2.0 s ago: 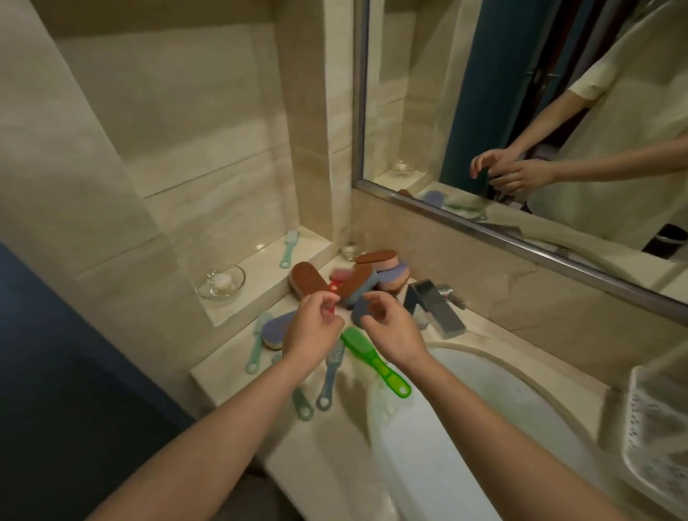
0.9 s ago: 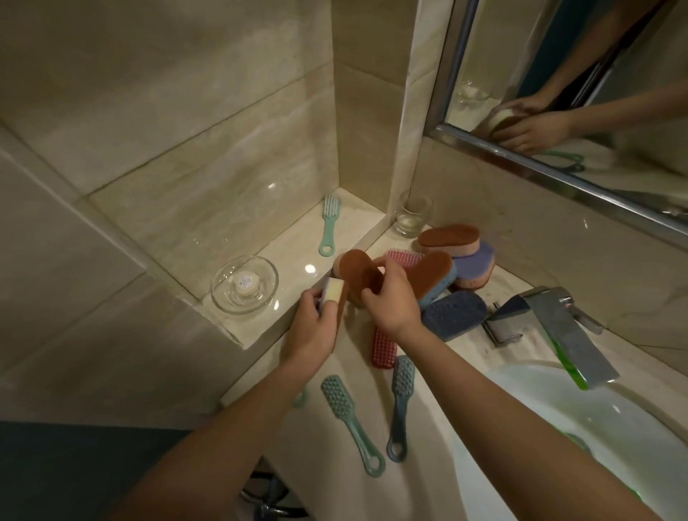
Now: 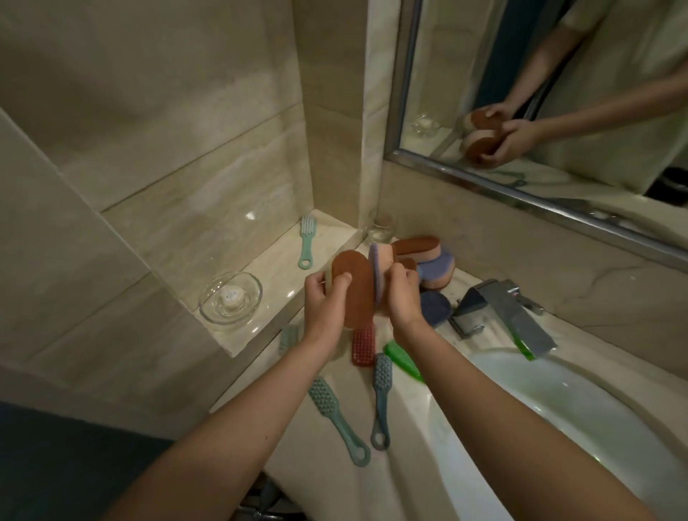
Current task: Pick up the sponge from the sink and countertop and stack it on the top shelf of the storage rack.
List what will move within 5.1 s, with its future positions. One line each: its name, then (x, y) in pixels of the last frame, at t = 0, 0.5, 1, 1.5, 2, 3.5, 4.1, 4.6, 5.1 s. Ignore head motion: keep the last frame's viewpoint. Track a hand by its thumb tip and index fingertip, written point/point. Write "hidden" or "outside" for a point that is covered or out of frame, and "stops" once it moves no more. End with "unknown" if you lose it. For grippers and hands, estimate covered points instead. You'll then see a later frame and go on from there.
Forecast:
yellow sponge with brown top: (351, 288) (532, 299) outside hidden hidden outside stops
pink sponge with brown top: (383, 274) (582, 294) outside outside outside outside stops
blue sponge with brown top: (406, 264) (406, 264) (406, 264) (406, 264) (406, 264) (406, 264) (406, 264) (400, 280) (395, 283)
blue sponge with brown top: (433, 307) (433, 307) (433, 307) (433, 307) (433, 307) (433, 307) (433, 307) (414, 316) (405, 322)
left hand: (346, 274)/(335, 274) (503, 265)/(487, 270) outside unknown
right hand: (391, 267)/(388, 274) (612, 291)/(578, 292) outside unknown

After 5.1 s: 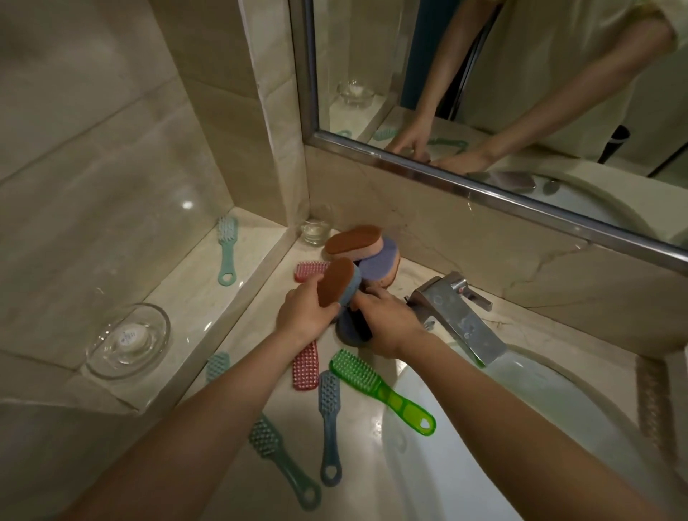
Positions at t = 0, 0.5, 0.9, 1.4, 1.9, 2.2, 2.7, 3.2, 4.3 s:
blue sponge with brown top: (339, 284) (325, 264) (385, 235) outside outside outside outside outside outside
blue sponge with brown top: (354, 325) (366, 293) (449, 266) outside outside outside outside outside hidden
left hand: (341, 305)/(323, 277) (327, 274)/(312, 259) (402, 250)/(376, 228) outside unknown
right hand: (361, 337)/(354, 302) (354, 323)/(362, 254) (439, 306)/(489, 257) outside unknown

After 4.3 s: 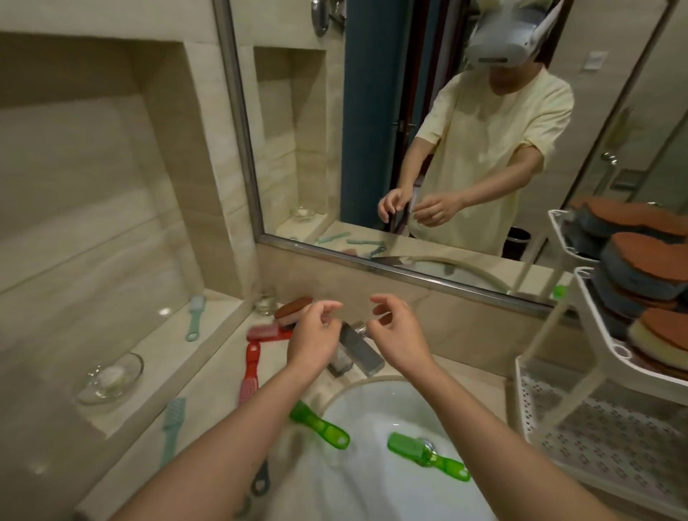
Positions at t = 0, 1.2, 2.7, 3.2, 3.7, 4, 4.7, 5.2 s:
pink sponge with brown top: (294, 312) (302, 308) (384, 266) (570, 253) outside outside outside outside
pink sponge with brown top: hidden (313, 317) (408, 281) (615, 270) outside outside outside outside
left hand: (335, 319)/(343, 305) (293, 319)/(293, 298) (391, 275)/(378, 249) (581, 281)/(548, 224) outside outside outside outside
right hand: (371, 322)/(369, 298) (297, 322)/(329, 321) (417, 277)/(401, 273) (613, 260)/(594, 258) outside outside outside outside

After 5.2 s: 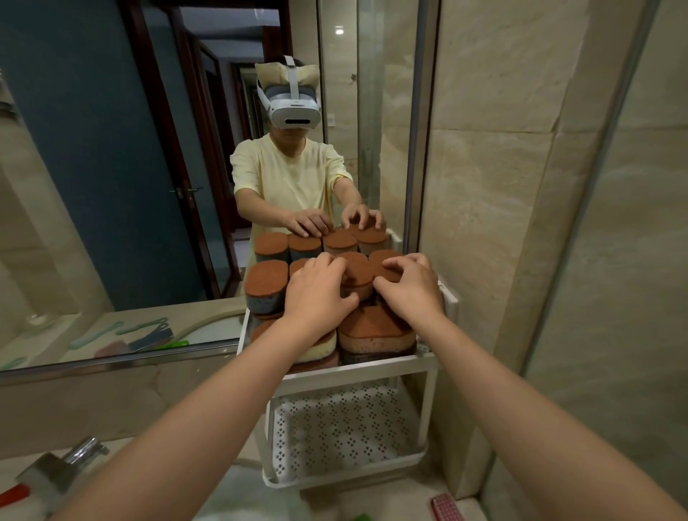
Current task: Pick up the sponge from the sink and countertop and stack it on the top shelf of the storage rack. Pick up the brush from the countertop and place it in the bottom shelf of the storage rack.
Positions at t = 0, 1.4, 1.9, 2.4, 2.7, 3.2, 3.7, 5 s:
red scrub brush: (13, 495) (13, 495) (13, 495) (13, 495) (13, 495) (13, 495) (13, 495) outside
left hand: (359, 291)/(345, 274) outside outside outside outside outside outside outside
right hand: (375, 274)/(383, 262) outside/(89, 506) outside outside outside outside outside outside

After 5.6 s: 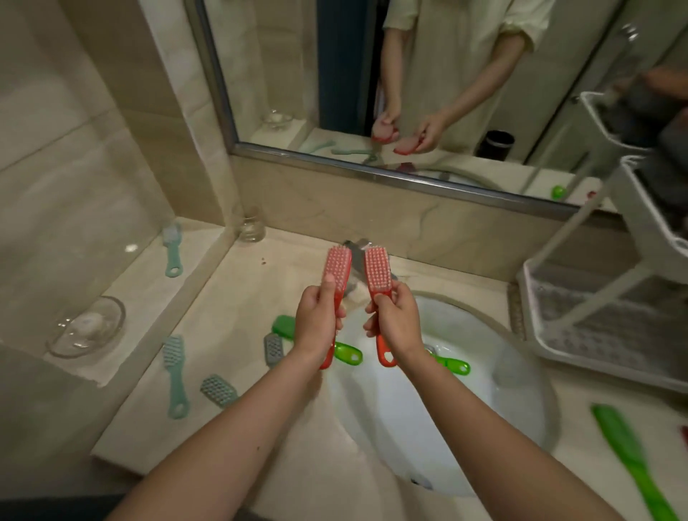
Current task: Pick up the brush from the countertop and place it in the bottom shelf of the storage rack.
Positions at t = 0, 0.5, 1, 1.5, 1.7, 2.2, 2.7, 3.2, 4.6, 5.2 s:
red scrub brush: (333, 301) (463, 345) (553, 372) (567, 334) (556, 322) (536, 308) (539, 299) (542, 295) (532, 298) (532, 298)
red scrub brush: (382, 303) (516, 356) (616, 388) (616, 345) (593, 329) (572, 317) (564, 316) (559, 301) stops
red scrub brush: (684, 436) (684, 436) (684, 436) (684, 436) (684, 436) (684, 436) (684, 436) hidden outside (638, 434)
green scrub brush: (632, 460) (632, 460) (632, 460) (632, 460) (632, 460) (632, 460) (632, 460) (632, 460) (632, 460) (648, 486)
left hand: (328, 274)/(338, 299) (478, 320)/(481, 342) (582, 362)/(586, 376) (600, 337)/(611, 329) (595, 317)/(596, 317) (585, 303)/(572, 300) (593, 316)/(578, 300) (598, 332)/(597, 310) outside/(681, 462) (639, 413)/(627, 402)
right hand: (380, 300)/(376, 289) (531, 344)/(518, 340) (639, 383)/(631, 382) (635, 351)/(633, 341) (612, 328)/(605, 323) (595, 320)/(583, 313) (596, 321)/(575, 305) (612, 318)/(601, 306) outside (676, 457)/(665, 463)

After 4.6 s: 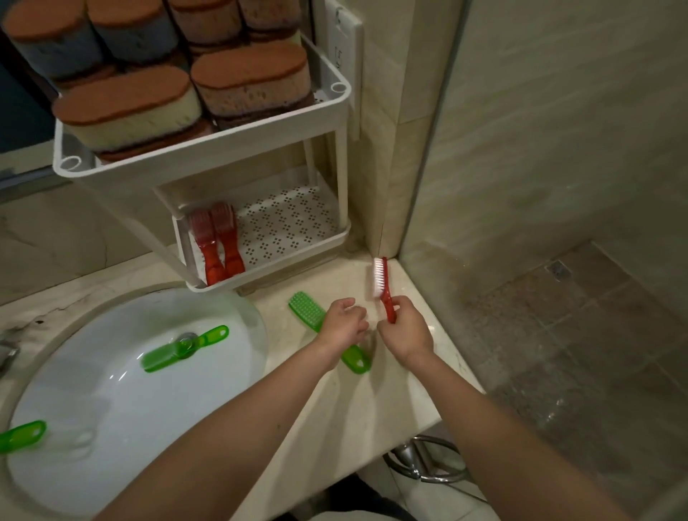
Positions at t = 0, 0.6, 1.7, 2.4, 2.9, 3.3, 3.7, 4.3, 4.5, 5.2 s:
red scrub brush: (386, 295) (290, 314) (247, 284) (226, 219) (223, 221) (231, 221) (231, 221) (231, 221) (238, 236) (229, 220)
green scrub brush: (327, 331) (334, 339) (302, 269) (283, 227) (280, 232) (282, 223) (285, 253) (259, 237) (235, 231) (212, 241)
left hand: (363, 310)/(354, 301) (288, 295)/(288, 288) (247, 263)/(254, 264) (236, 221)/(240, 225) (239, 232)/(238, 232) (234, 245)/(228, 230) (234, 265)/(233, 222) (223, 269)/(229, 270) (224, 268)/(228, 262) (213, 268)/(212, 263)
right hand: (384, 322)/(386, 302) (313, 314)/(312, 322) (272, 270)/(276, 269) (258, 234)/(258, 231) (255, 236)/(257, 233) (260, 235)/(259, 231) (257, 266)/(253, 258) (253, 226)/(279, 190) (240, 241)/(256, 239) (223, 263)/(230, 258)

